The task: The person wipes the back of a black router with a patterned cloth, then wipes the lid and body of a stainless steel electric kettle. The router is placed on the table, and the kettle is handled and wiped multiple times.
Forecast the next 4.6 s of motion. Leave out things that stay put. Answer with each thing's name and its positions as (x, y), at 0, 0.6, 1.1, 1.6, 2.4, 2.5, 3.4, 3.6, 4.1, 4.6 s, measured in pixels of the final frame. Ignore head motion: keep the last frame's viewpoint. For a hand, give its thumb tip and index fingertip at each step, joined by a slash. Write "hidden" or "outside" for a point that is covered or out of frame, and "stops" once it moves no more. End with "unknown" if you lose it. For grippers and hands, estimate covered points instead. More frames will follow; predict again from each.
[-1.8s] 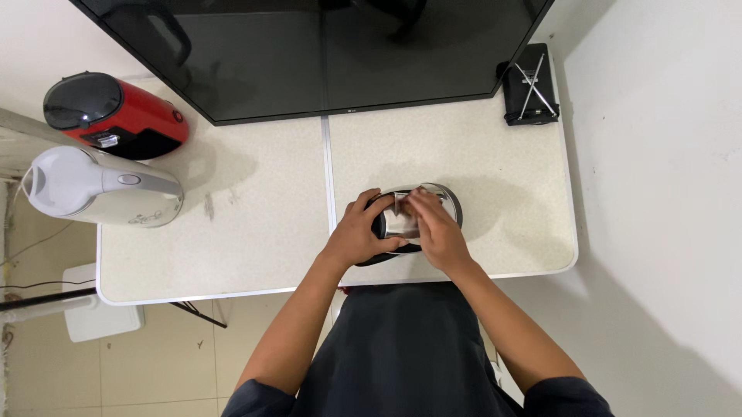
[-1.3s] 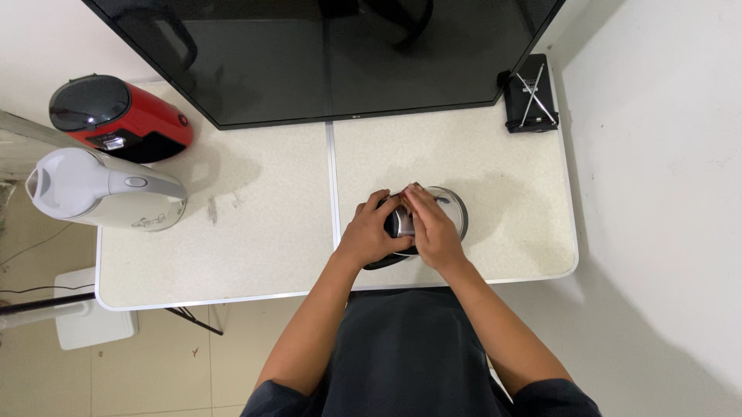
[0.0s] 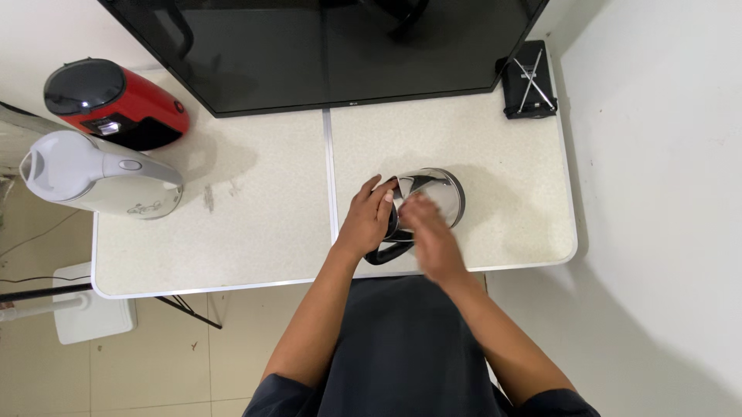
small brown patterned cloth: hidden hidden hidden hidden (433, 193) (422, 198) (421, 204) (443, 189) hidden hidden
left hand: (390, 193)/(395, 181) (385, 195)/(390, 183) (386, 203)/(391, 189) (387, 205)/(392, 190) (399, 219)/(403, 202) (400, 220)/(403, 203) (387, 211)/(391, 195) (388, 210)/(392, 196) (394, 208)/(397, 194) (402, 193)/(406, 182)
right hand: (419, 225)/(407, 207) (418, 214)/(404, 200) (444, 187)/(435, 173) (441, 192)/(430, 178) (442, 200)/(431, 186) (437, 207)/(426, 192) (431, 220)/(419, 202) (447, 198)/(440, 180) (430, 198)/(419, 185) (424, 221)/(412, 203)

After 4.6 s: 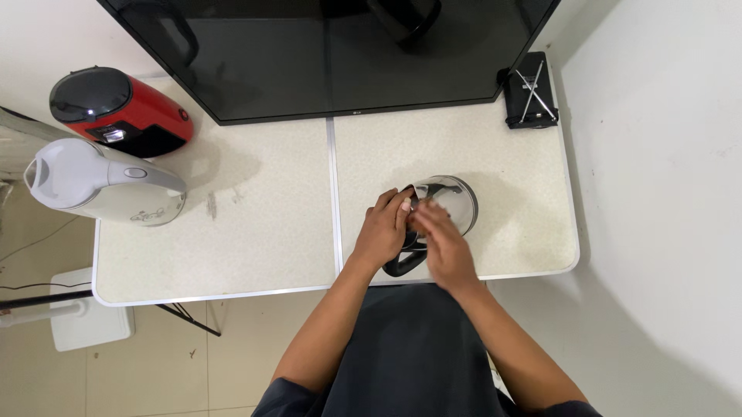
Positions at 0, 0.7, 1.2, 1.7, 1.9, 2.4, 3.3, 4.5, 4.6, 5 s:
stainless steel electric kettle: (436, 213) (435, 209) (430, 211) (427, 221) (426, 223) (426, 227) (421, 231) (436, 227) (434, 224) (430, 230)
small brown patterned cloth: hidden (415, 223) (434, 202) (427, 207) (442, 201) (425, 212) (425, 213) (409, 230) (412, 227) (431, 220)
left hand: (405, 202)/(410, 191) (406, 178)/(408, 174) (409, 180)/(411, 175) (404, 201)/(410, 191) (400, 208)/(406, 196) (399, 220)/(407, 206) (395, 220)/(396, 213) (416, 258)/(407, 208) (417, 253)/(403, 205) (419, 264)/(408, 212)
right hand: (427, 230)/(415, 212) (425, 231)/(415, 217) (435, 218)/(427, 201) (443, 210)/(431, 195) (448, 211)/(435, 196) (439, 219)/(428, 202) (432, 223)/(419, 207) (421, 240)/(410, 219) (428, 239)/(416, 219) (445, 227)/(435, 210)

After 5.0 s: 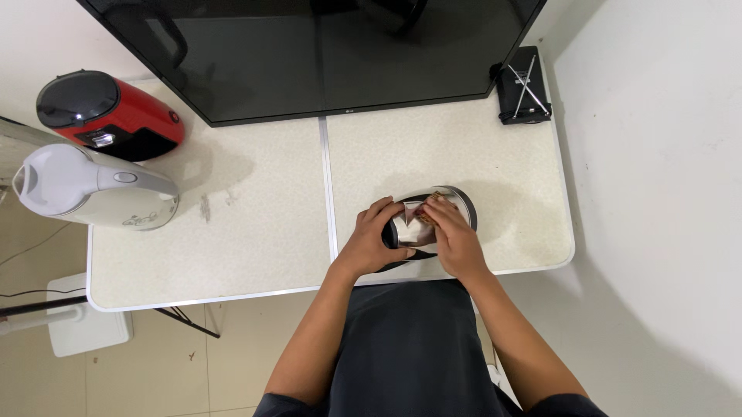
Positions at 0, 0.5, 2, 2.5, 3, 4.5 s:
stainless steel electric kettle: (424, 225) (416, 212) (417, 225) (422, 217) (418, 206) (415, 197)
small brown patterned cloth: (425, 214) (440, 218) (414, 208) (414, 214) (418, 212) (438, 217)
left hand: (414, 259)/(402, 207) (401, 226)/(376, 200) (384, 204)/(395, 200) (380, 200)/(389, 198) (406, 213)/(379, 183) (387, 195)/(365, 193)
right hand: (440, 221)/(429, 204) (443, 235)/(439, 213) (427, 216)/(414, 201) (423, 235)/(413, 217) (423, 234)/(415, 213) (445, 226)/(434, 212)

